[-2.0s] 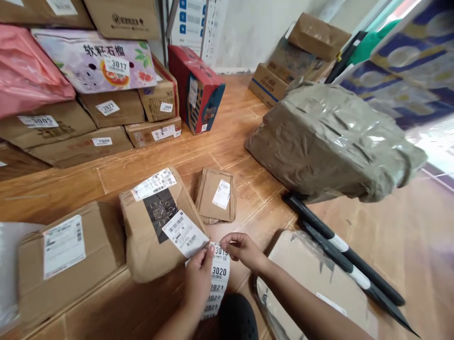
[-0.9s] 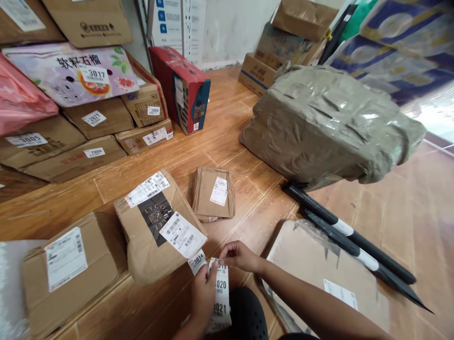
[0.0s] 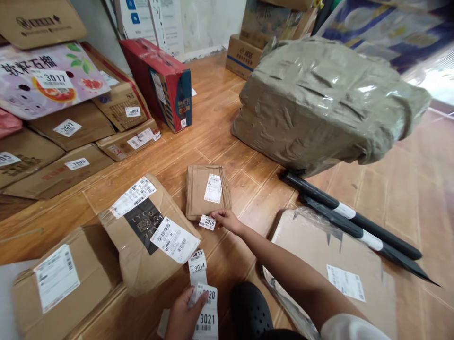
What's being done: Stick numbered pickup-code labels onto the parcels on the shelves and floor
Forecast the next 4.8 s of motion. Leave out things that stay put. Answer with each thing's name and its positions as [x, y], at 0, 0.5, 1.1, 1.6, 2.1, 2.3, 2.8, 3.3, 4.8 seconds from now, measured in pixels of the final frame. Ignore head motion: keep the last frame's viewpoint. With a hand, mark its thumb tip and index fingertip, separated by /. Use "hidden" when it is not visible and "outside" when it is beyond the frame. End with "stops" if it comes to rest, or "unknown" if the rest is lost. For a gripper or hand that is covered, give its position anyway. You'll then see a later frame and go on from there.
strip of numbered labels: [206, 310] [203, 310] [208, 301] [211, 302] [209, 297] [208, 298] [200, 304] [192, 312] outside
label 3019: [207, 223] [207, 223] [198, 221] [201, 221] [201, 221] [201, 221] [201, 221] [201, 221] hidden
label 3020: [208, 296] [205, 293] [210, 294] [215, 296] [212, 289] [209, 280] [197, 277] [189, 282] hidden
label 3021: [206, 320] [204, 317] [210, 317] [214, 318] [211, 310] [209, 300] [201, 299] [193, 302] outside
label 3022: hidden hidden hidden hidden hidden [210, 320] [203, 322] [194, 326] hidden
left hand: [208, 289]/[207, 296] [205, 289]/[205, 296] [210, 289]/[209, 296] [214, 289]/[212, 298] [210, 283]/[212, 289] [203, 278]/[208, 281] [195, 278]/[203, 279] [187, 286]/[195, 284] outside
right hand: [210, 214]/[209, 220] [210, 213]/[209, 220] [199, 221]/[200, 218] [203, 223]/[206, 211] [207, 217]/[210, 212] [204, 242]/[205, 236] [197, 279]/[203, 275] [189, 277]/[196, 276] outside

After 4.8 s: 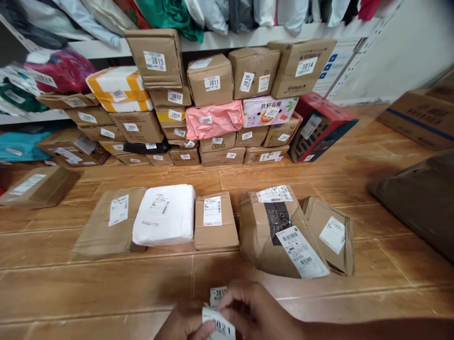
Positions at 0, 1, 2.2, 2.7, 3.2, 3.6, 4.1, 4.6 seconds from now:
strip of numbered labels: [219, 324] [189, 297] [175, 297] [157, 296] [151, 287] [153, 291] [149, 283] [151, 289]
label 3021: [221, 327] [194, 266] hidden hidden hidden hidden hidden hidden
label 3022: hidden [192, 286] [179, 273] [174, 245] hidden hidden hidden hidden
label 3023: hidden [187, 309] [176, 294] [162, 272] [155, 270] [155, 267] [149, 263] [151, 269]
label 3016: hidden hidden [174, 311] [159, 290] [151, 287] [154, 283] [151, 280] [152, 287]
label 3017: hidden hidden hidden [154, 313] [147, 304] [154, 299] [152, 293] [155, 299]
left hand: [217, 321]/outside [197, 264]/[196, 272] [175, 266]/[177, 278] [162, 271]/[161, 279] [149, 270]/[157, 281] [152, 265]/[154, 266] [143, 257]/[147, 259] [149, 266]/[150, 269]
right hand: [222, 317]/[215, 315] [197, 260]/[202, 266] [177, 269]/[182, 266] [174, 245]/[175, 248] [165, 248]/[169, 251] [151, 265]/[154, 270] [148, 263]/[150, 271] [151, 267]/[158, 280]

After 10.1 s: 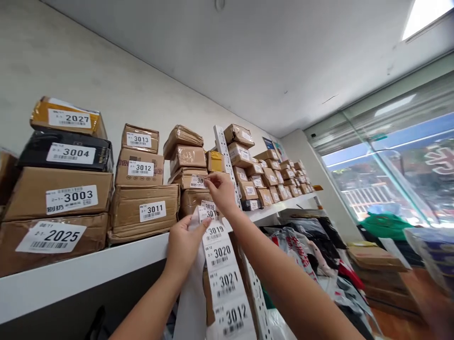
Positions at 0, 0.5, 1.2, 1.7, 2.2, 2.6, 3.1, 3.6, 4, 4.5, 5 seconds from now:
strip of numbered labels: [223, 272] [203, 262] [204, 237] [198, 218] [195, 223] [198, 220] [200, 224] [225, 254] [228, 251] [225, 226] [225, 215]
label 3018: [209, 212] [198, 211] [188, 159] [185, 157] [189, 158] stops
label 3019: [214, 232] [201, 230] [196, 186] [193, 178] [193, 175] [187, 137] stops
label 3020: [219, 254] [202, 252] [198, 200] [194, 194] [194, 187] [197, 180] [199, 183] [220, 217] [226, 208] [223, 190] [222, 175]
label 3021: [226, 281] [206, 276] [201, 217] [197, 210] [194, 204] [200, 196] [201, 200] [223, 235] [227, 223] [224, 203] [226, 187]
label 3012: [233, 317] [211, 304] [204, 237] [200, 228] [194, 223] [200, 214] [201, 220] [224, 255] [228, 241] [225, 218] [226, 199]
left hand: [210, 217]/[206, 217] [196, 213]/[196, 225] [195, 184]/[189, 189] [189, 181]/[190, 187] [187, 172]/[185, 184] [194, 184]/[187, 193] [194, 188]/[187, 197] [224, 221]/[220, 219] [227, 209]/[226, 213] [225, 190]/[222, 191] [225, 187]/[219, 196]
right hand: [203, 183]/[203, 183] [196, 181]/[195, 181] [192, 159]/[191, 159] [190, 159]/[189, 159] [193, 171]/[195, 171] [193, 133]/[191, 132] [194, 141]/[182, 137] [222, 219]/[222, 214] [230, 209]/[229, 206] [223, 187]/[225, 187] [224, 172]/[224, 173]

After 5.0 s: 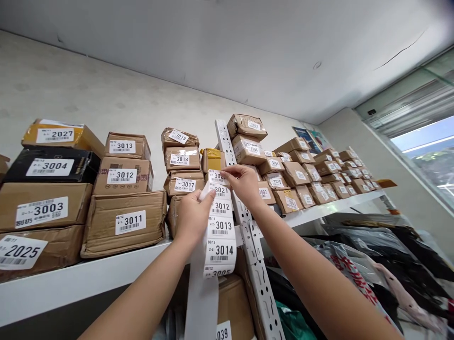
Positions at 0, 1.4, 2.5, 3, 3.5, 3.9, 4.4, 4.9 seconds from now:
strip of numbered labels: [221, 227] [230, 189] [214, 264] outside outside outside outside [216, 331]
small box with yellow tape: [211, 160] [211, 160] [220, 148] [236, 252] [234, 292] [241, 273] [256, 249] [226, 150]
label 3021: [220, 191] [218, 155] [235, 147] [237, 179] [241, 227] [246, 287] [259, 259] [236, 150]
label 3012: [221, 207] hidden [224, 234] hidden hidden hidden hidden hidden
left hand: [217, 191]/[213, 202] [215, 187]/[203, 208] [198, 215]/[195, 223] [247, 291]/[221, 238] unknown
right hand: [221, 172]/[221, 174] [220, 147]/[216, 149] [217, 157]/[240, 130] [241, 299]/[269, 297] outside [239, 318]/[263, 260] [246, 273]/[282, 230] [222, 158]/[247, 141]

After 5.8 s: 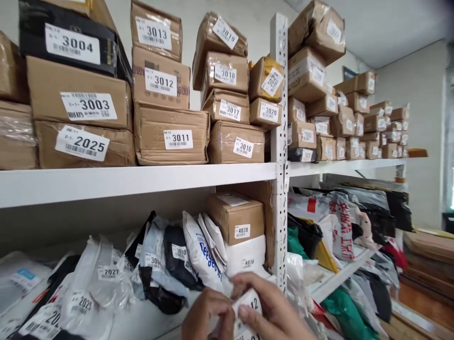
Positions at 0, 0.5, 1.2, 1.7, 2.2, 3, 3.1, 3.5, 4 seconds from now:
strip of numbered labels: [246, 316] [222, 304] [197, 291] [193, 290] [196, 291] [207, 304] [208, 303] [210, 287] [209, 287]
label 3012: [248, 306] [224, 283] [203, 263] [200, 258] [200, 258] [200, 263] [200, 263] [198, 259] [198, 259]
white mailer bag with blue lettering: [204, 253] [204, 253] [194, 228] [194, 229] [193, 228] [191, 243] [190, 242] [197, 247] [194, 252]

